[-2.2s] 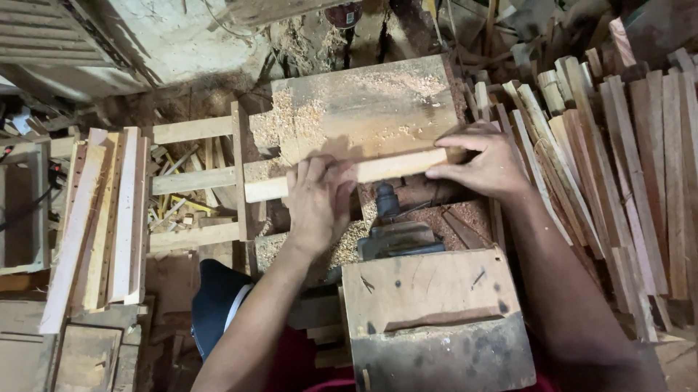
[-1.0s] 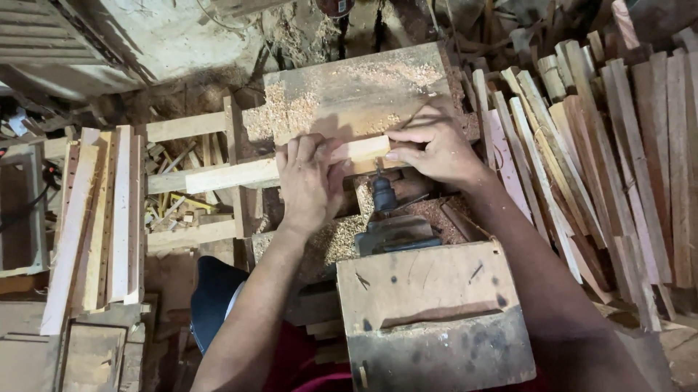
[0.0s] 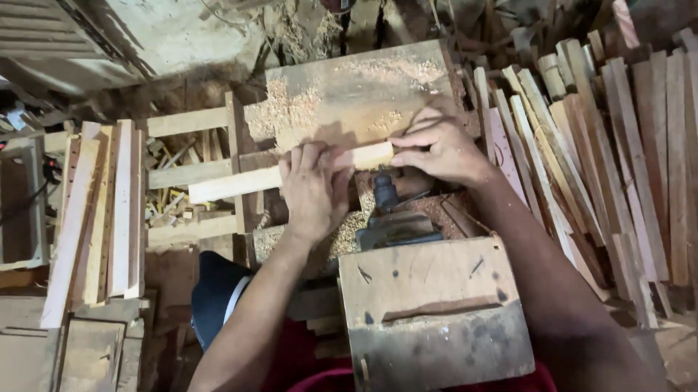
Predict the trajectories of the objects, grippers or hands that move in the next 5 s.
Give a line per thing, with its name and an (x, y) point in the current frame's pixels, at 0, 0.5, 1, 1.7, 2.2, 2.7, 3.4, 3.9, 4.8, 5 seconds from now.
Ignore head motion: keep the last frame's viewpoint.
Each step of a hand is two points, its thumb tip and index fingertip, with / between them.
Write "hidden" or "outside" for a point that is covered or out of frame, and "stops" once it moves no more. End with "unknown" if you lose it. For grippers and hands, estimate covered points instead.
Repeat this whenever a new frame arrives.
wide pale wooden strip: (291, 174) (290, 170) (292, 178) (292, 178) (306, 160) (307, 163) (307, 168) (307, 169) (308, 174) (308, 174)
right hand: (394, 162)/(395, 143) (394, 159)/(392, 140) (397, 163)/(396, 149) (400, 165)/(398, 149) (411, 148)/(409, 128) (412, 150)/(409, 131) (412, 156)/(411, 136) (410, 156)/(407, 137) (413, 162)/(412, 143) (414, 163)/(413, 144)

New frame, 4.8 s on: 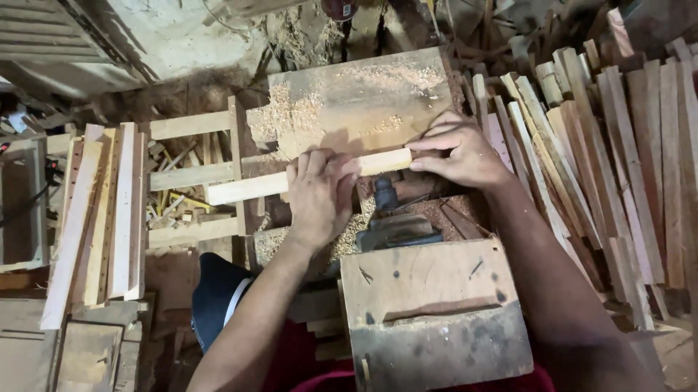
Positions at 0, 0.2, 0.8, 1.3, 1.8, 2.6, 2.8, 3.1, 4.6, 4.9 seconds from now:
wide pale wooden strip: (310, 177) (310, 178) (305, 164) (107, 203) (47, 221) hidden hidden hidden (70, 214) (70, 214)
thin pale wooden strip: (545, 192) (545, 192) (545, 192) (545, 192) (545, 192) (545, 192) (534, 186) (533, 172) (459, 142) (460, 143)
left hand: (355, 177)/(349, 162) (353, 178)/(349, 163) (351, 162)/(345, 146) (139, 180)/(121, 172) (88, 189)/(90, 187) (306, 171)/(305, 151) (302, 174)/(300, 157) (296, 168)/(296, 149) (366, 160)/(365, 153) (367, 160)/(364, 154)
right hand: (413, 166)/(412, 147) (414, 167)/(413, 148) (409, 148)/(406, 130) (459, 141)/(458, 121) (481, 183)/(483, 165) (555, 191)/(553, 182) (539, 197)/(535, 196) (532, 183)/(531, 179) (412, 151)/(421, 142) (414, 152)/(422, 143)

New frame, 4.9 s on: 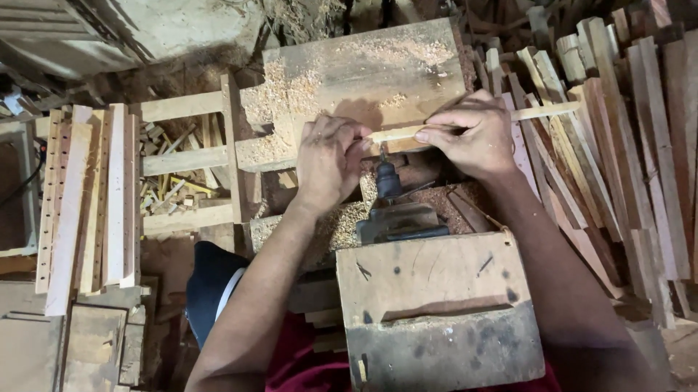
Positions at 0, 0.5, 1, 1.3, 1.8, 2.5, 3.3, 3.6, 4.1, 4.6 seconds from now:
thin pale wooden strip: (469, 124) (469, 129) (470, 124) (470, 128) (454, 120) (452, 129) (455, 137) (450, 122) (438, 127) (436, 132)
left hand: (367, 142)/(364, 137) (368, 147)/(365, 142) (363, 143)/(366, 139) (370, 147)/(367, 144) (348, 145)/(350, 135) (347, 152)/(352, 146) (348, 157)/(352, 156) (335, 145)/(344, 145) (342, 149)/(345, 140) (341, 151)/(342, 146)
right hand: (418, 134)/(427, 124) (418, 138)/(426, 128) (421, 135)/(429, 125) (418, 139)/(430, 129) (410, 134)/(426, 115) (416, 138)/(428, 125) (413, 149)/(428, 137) (410, 130)/(422, 118) (413, 135)/(426, 121) (415, 139)/(429, 126)

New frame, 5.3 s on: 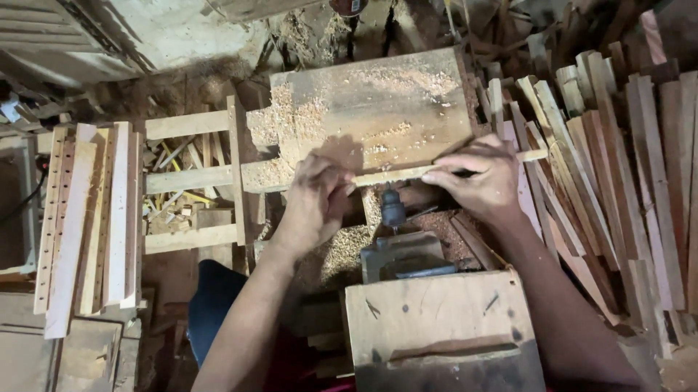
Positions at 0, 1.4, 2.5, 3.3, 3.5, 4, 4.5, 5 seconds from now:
thin pale wooden strip: (441, 169) (426, 165) (404, 161) (402, 152) (393, 159) (390, 163) (391, 177) (370, 161)
left hand: (346, 190)/(349, 188) (347, 181)/(349, 178) (352, 170)/(353, 166) (341, 167)/(343, 165) (350, 169)/(353, 161) (352, 176)/(352, 169) (351, 188)/(351, 182) (354, 169)/(355, 161)
right hand: (424, 175)/(435, 167) (421, 169)/(433, 157) (418, 164)/(432, 151) (422, 158)/(435, 139) (418, 163)/(429, 148) (415, 167)/(426, 154) (414, 181)/(429, 167) (418, 160)/(423, 149)

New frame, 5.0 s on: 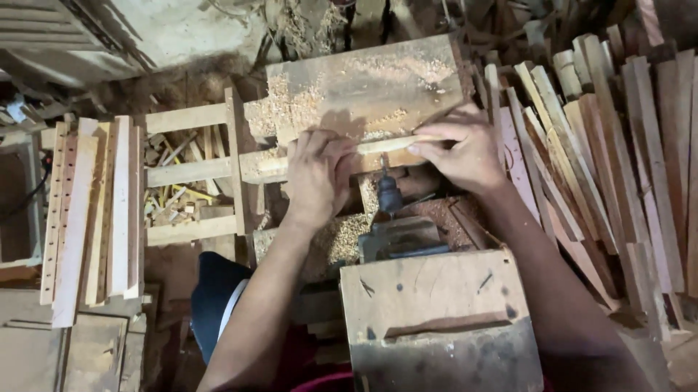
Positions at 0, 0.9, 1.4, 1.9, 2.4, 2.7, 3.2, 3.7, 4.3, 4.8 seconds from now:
thin pale wooden strip: (365, 148) (365, 164) (346, 150) (341, 157) (342, 168) (328, 154) (322, 159) (323, 167) (304, 162) (303, 171)
left hand: (349, 157)/(350, 148) (350, 163)/(353, 162) (341, 162)/(346, 151) (348, 159)/(349, 154) (351, 167)/(351, 167) (335, 161)/(340, 153) (343, 159)/(345, 154) (347, 167)/(349, 160) (348, 160)/(349, 152) (351, 168)/(352, 163)
right hand: (412, 147)/(417, 134) (415, 160)/(419, 150) (407, 144)/(411, 131) (408, 151)/(411, 141) (411, 162)/(415, 151) (401, 144)/(403, 136) (405, 150)/(407, 140) (404, 157)/(408, 147) (401, 148)/(397, 138) (400, 158)/(400, 148)

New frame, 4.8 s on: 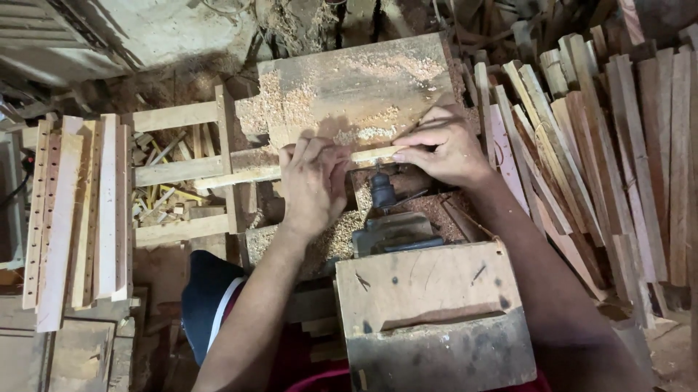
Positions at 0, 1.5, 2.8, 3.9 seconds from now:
thin pale wooden strip: (299, 168) (285, 173) (42, 215) (42, 215)
left hand: (347, 165)/(348, 159) (349, 166)/(348, 162) (128, 177)/(110, 164) (309, 166)/(312, 147)
right hand: (396, 155)/(396, 144) (392, 158)/(392, 153) (436, 132)/(436, 124) (600, 187)/(615, 177)

